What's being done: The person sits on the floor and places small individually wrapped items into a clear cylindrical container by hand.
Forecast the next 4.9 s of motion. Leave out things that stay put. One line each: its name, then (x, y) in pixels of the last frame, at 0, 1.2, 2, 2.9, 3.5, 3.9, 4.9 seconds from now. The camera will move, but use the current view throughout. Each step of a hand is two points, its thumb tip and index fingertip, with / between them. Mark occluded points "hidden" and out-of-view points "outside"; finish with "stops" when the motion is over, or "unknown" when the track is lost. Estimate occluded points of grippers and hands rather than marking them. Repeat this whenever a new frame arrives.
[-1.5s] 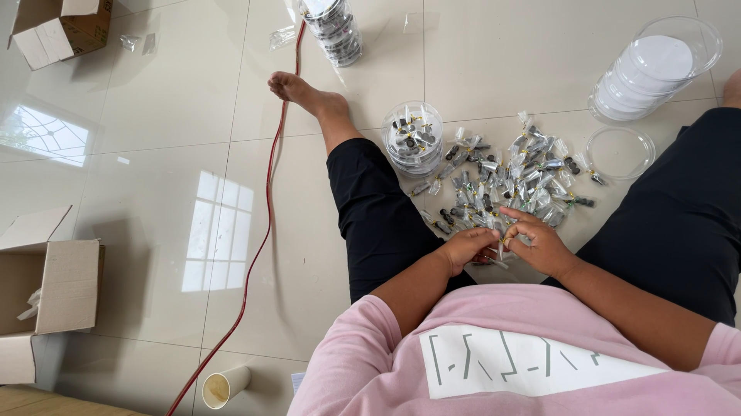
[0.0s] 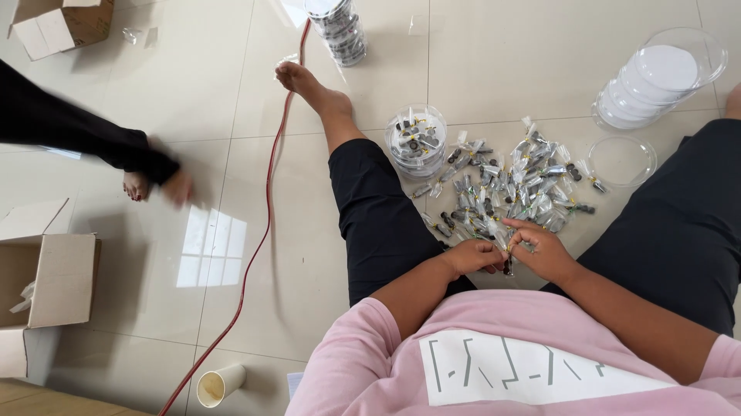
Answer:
small wrapped candy with gold tie: (506, 254) (501, 244) (500, 246) (497, 248) (424, 140) (424, 127) (417, 121)
left hand: (505, 257)/(504, 262) (505, 249)/(503, 250) (498, 244)/(502, 245) (497, 242)/(501, 241) (424, 140)/(423, 135) (419, 138)/(420, 123) (418, 113)/(419, 101)
right hand: (511, 248)/(509, 251) (503, 250)/(511, 253) (503, 248)/(511, 248) (507, 246)/(508, 237) (511, 237)/(509, 226) (514, 236)/(507, 227) (503, 242)/(499, 234)

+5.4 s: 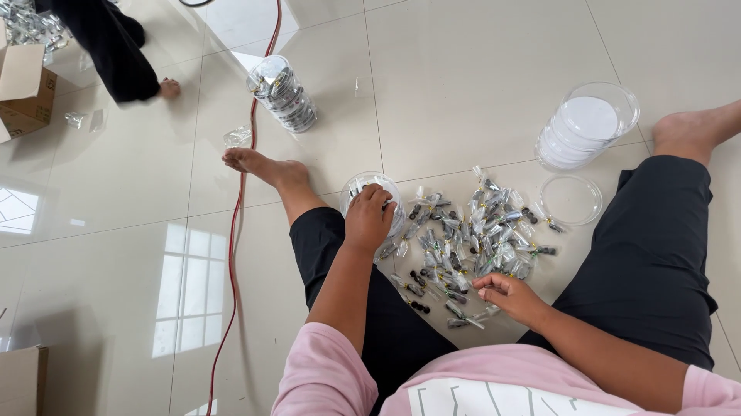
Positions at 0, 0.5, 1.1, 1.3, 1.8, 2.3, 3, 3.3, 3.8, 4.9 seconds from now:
small silver wrapped candy with gold tie: (552, 224) (552, 224) (552, 224) (552, 224) (552, 224) (566, 224) (536, 227) (484, 273) (512, 297) (510, 308)
left hand: (394, 205)/(389, 199) (390, 199)/(385, 191) (384, 210)/(379, 196) (457, 274)/(453, 255) (469, 308)/(477, 280) (461, 287)/(441, 256) (474, 276)/(469, 264) (466, 264)/(463, 257) (488, 282)/(488, 274) (493, 297)/(493, 285)
right hand: (481, 295)/(476, 288) (495, 306)/(490, 298) (510, 277)/(509, 256) (532, 291)/(528, 260) (519, 270)/(510, 245) (566, 247)/(564, 232) (535, 252)/(531, 231) (483, 300)/(472, 277) (514, 294)/(510, 277) (506, 295)/(507, 289)

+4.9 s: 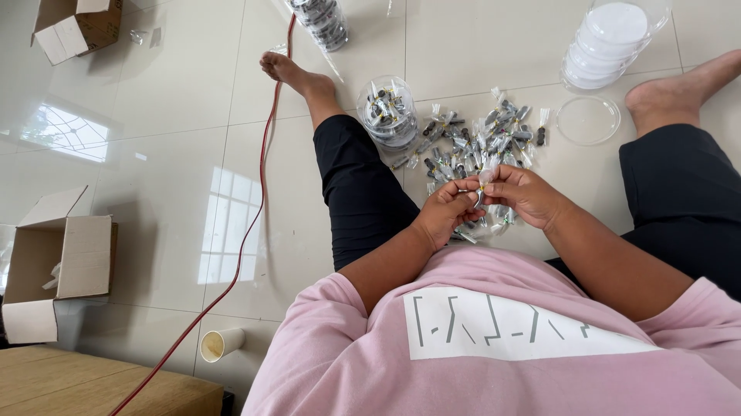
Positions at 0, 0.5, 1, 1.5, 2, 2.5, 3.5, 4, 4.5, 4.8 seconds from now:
right hand: (483, 188)/(485, 183) (479, 192)/(483, 190) (473, 203)/(474, 200) (482, 188)/(481, 188) (480, 197)/(479, 188) (479, 197)/(484, 195) stops

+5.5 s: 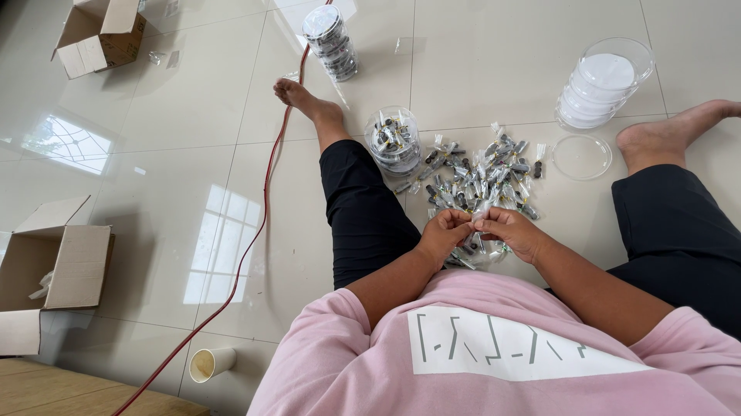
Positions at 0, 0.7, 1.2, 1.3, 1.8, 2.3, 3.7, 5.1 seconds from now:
small silver wrapped candy with gold tie: (476, 221) (479, 223) (482, 225) (485, 223) (409, 170) (376, 122) hidden hidden
small gray candy in clear wrapper: hidden hidden hidden hidden (415, 185) (415, 185) (421, 158) (483, 206)
left hand: (473, 223)/(468, 219) (477, 228)/(478, 231) (478, 236)/(479, 235) (479, 232)/(480, 231) (413, 170)/(413, 168) (373, 125)/(372, 120) (440, 177)/(437, 162) (484, 217)/(485, 214)
right hand: (475, 225)/(478, 224) (480, 216)/(473, 213) (482, 218)/(477, 217) (485, 215)/(481, 215) (493, 209)/(493, 213) (494, 222)/(488, 222) (491, 209)/(488, 210) (483, 212)/(484, 207)

